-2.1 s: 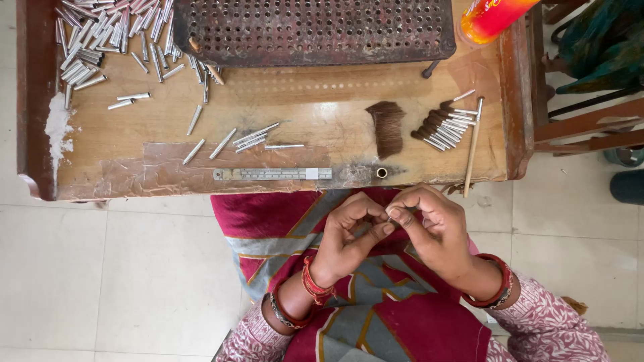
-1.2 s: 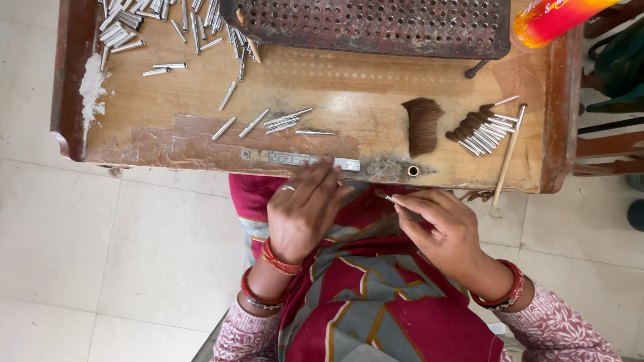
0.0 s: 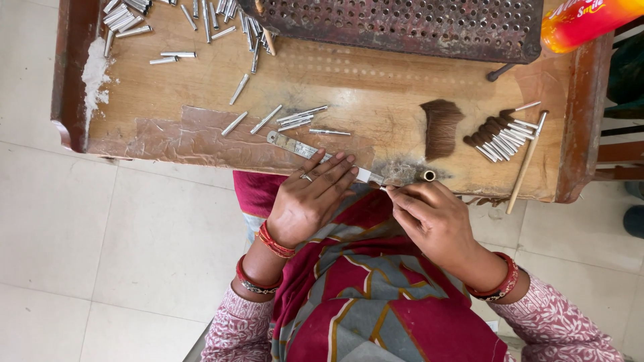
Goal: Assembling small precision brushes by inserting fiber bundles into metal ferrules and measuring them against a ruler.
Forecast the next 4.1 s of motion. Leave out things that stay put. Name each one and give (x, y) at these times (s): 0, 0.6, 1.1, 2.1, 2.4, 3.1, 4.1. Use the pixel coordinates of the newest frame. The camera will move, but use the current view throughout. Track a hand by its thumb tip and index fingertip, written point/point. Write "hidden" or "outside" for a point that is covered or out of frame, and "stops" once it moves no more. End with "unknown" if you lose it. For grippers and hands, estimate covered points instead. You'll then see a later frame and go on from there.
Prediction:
small brush head in metal ferrule: (383, 188) (475, 142) hidden hidden hidden hidden hidden
bunch of brush heads in metal ferrules: (500, 137) (500, 137) (500, 137) (476, 126) (500, 123) (445, 118) (398, 128)
left hand: (344, 191)/(355, 168) (346, 187)/(348, 162) (350, 189)/(349, 165) (479, 209)/(485, 195) (485, 150)/(486, 148) (423, 94)/(444, 93) (391, 112)/(402, 100)
right hand: (394, 207)/(389, 192) (490, 150)/(493, 135) (525, 153)/(545, 142) (470, 146)/(481, 125) (481, 146)/(504, 128) (499, 140)/(503, 100) (427, 126)/(445, 105)

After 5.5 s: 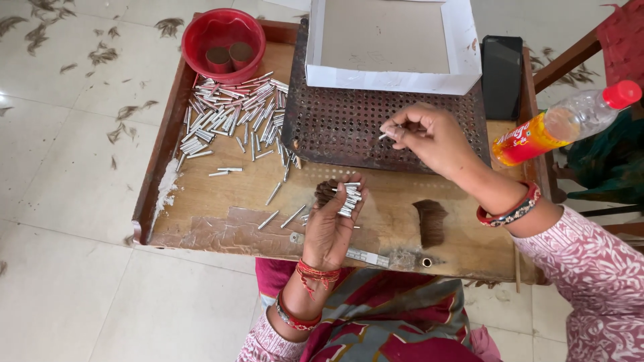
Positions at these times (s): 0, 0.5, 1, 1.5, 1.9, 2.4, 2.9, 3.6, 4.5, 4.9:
small brush head in metal ferrule: (387, 133) (378, 125) (369, 135) hidden hidden hidden hidden hidden hidden hidden
small brush head in metal ferrule: hidden hidden hidden (351, 183) (368, 146) (374, 124) (364, 135) hidden hidden hidden
small brush head in metal ferrule: hidden hidden hidden hidden hidden hidden hidden (352, 184) (365, 130) hidden
right hand: (391, 133)/(386, 129) (376, 122)/(377, 111) (368, 132)/(382, 128) (363, 188)/(364, 181) (376, 156)/(374, 147) (372, 120)/(372, 112) (362, 132)/(379, 128) (366, 189)/(367, 179) (362, 128)/(370, 121) (346, 145)/(378, 138)

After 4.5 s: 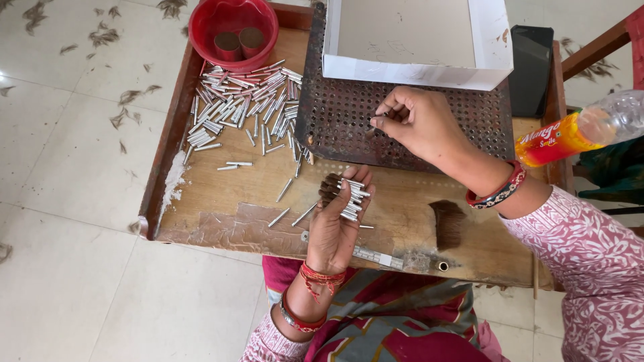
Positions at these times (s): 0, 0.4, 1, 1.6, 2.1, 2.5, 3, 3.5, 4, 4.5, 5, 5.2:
bunch of brush heads in metal ferrules: (346, 196) (347, 196) (346, 196) (342, 197) (345, 196) (351, 199) (349, 197) (340, 201) (338, 200) (334, 197) (322, 198) (323, 198)
small brush head in metal ferrule: hidden hidden (369, 144) (374, 118) hidden hidden hidden hidden hidden hidden hidden hidden
small brush head in metal ferrule: hidden hidden hidden hidden hidden (357, 184) (357, 184) (371, 119) (366, 121) hidden hidden hidden
left hand: (343, 185)/(354, 169) (346, 184)/(354, 168) (342, 182)/(355, 166) (339, 184)/(352, 168) (341, 183)/(353, 167) (351, 185)/(357, 169) (350, 185)/(356, 168) (336, 186)/(348, 169) (333, 184)/(345, 167) (329, 181)/(340, 165) (317, 183)/(329, 167) (318, 184)/(330, 167)
right hand: (374, 122)/(382, 115) (356, 139)/(390, 133) (373, 156)/(374, 149) (373, 117)/(371, 106) (358, 147)/(378, 141) (366, 187)/(366, 177) (364, 185)/(363, 175) (371, 114)/(370, 110) (366, 115)/(371, 110) (353, 165)/(363, 154) (366, 129)/(362, 123) (362, 114)/(359, 107)

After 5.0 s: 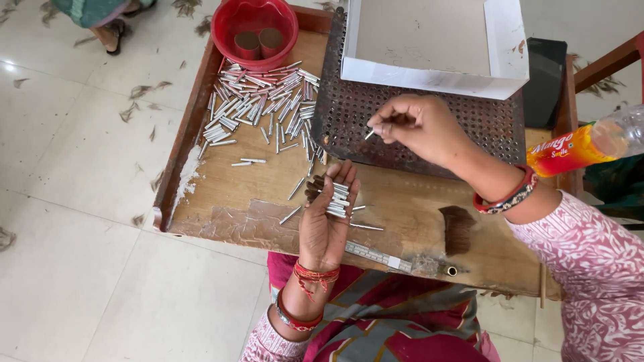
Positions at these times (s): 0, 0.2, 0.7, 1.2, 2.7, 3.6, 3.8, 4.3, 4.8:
bunch of brush heads in metal ferrules: (330, 196) (331, 196) (332, 197) (337, 197) (339, 201) (339, 205) (337, 204) (338, 204) (346, 202)
small brush head in metal ferrule: hidden hidden hidden hidden hidden (363, 114) (360, 114) (345, 126) hidden
left hand: (326, 181)/(338, 166) (327, 182)/(339, 166) (326, 182)/(339, 167) (333, 181)/(347, 165) (332, 183)/(349, 168) (335, 183)/(349, 167) (334, 184)/(349, 167) (334, 183)/(348, 167) (344, 181)/(354, 162)
right hand: (377, 130)/(374, 124) (373, 115)/(371, 108) (370, 115)/(372, 107) (354, 149)/(372, 146) (353, 122)/(380, 120) (361, 110)/(360, 108) (358, 109)/(358, 103) (344, 126)/(369, 121) (357, 197)/(361, 186)

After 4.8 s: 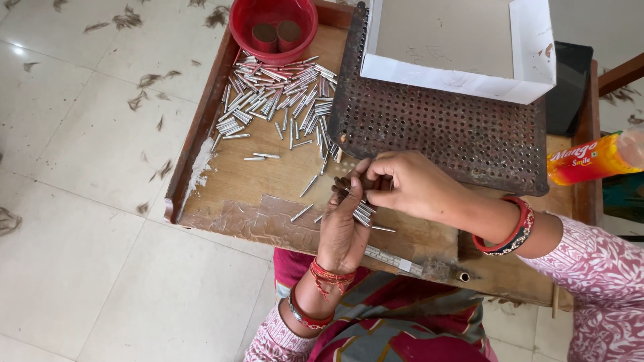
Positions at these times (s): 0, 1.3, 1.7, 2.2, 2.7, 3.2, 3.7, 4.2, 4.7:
small brush head in metal ferrule: (361, 191) (369, 114) (359, 119) hidden hidden hidden hidden hidden hidden
small brush head in metal ferrule: hidden hidden hidden (354, 189) (372, 122) (367, 125) hidden hidden hidden
small brush head in metal ferrule: hidden hidden hidden hidden hidden hidden hidden (363, 197) (378, 125)
left hand: (354, 181)/(365, 162) (341, 185)/(357, 169) (338, 184)/(356, 168) (341, 181)/(353, 160) (342, 185)/(357, 165) (340, 185)/(355, 164) (339, 183)/(357, 162) (349, 184)/(363, 161) (338, 185)/(359, 174)
right hand: (367, 197)/(371, 186) (366, 110)/(366, 102) (358, 118)/(370, 111) (360, 186)/(362, 180) (371, 124)/(370, 120) (367, 121)/(370, 112) (349, 148)/(370, 147) (364, 198)/(363, 191) (381, 120)/(375, 114)

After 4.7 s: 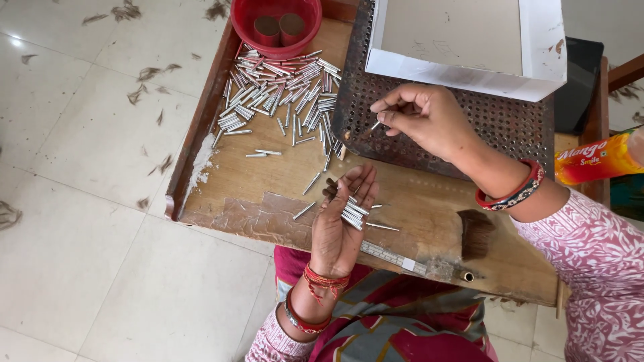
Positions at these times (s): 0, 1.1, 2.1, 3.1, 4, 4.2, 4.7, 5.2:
small brush head in metal ferrule: hidden (359, 194) (390, 122) hidden hidden hidden hidden hidden
left hand: (338, 182)/(359, 171) (345, 178)/(363, 159) (336, 182)/(359, 163) (342, 179)/(363, 162) (332, 181)/(359, 165) (330, 180)/(358, 165) (311, 175)/(362, 159) (309, 176)/(362, 160)
right hand: (382, 116)/(376, 111) (362, 192)/(361, 185) (392, 117)/(389, 111) (363, 208)/(369, 200) (393, 123)/(392, 112) (390, 125)/(396, 118) (368, 175)/(381, 170) (395, 152)/(393, 148)

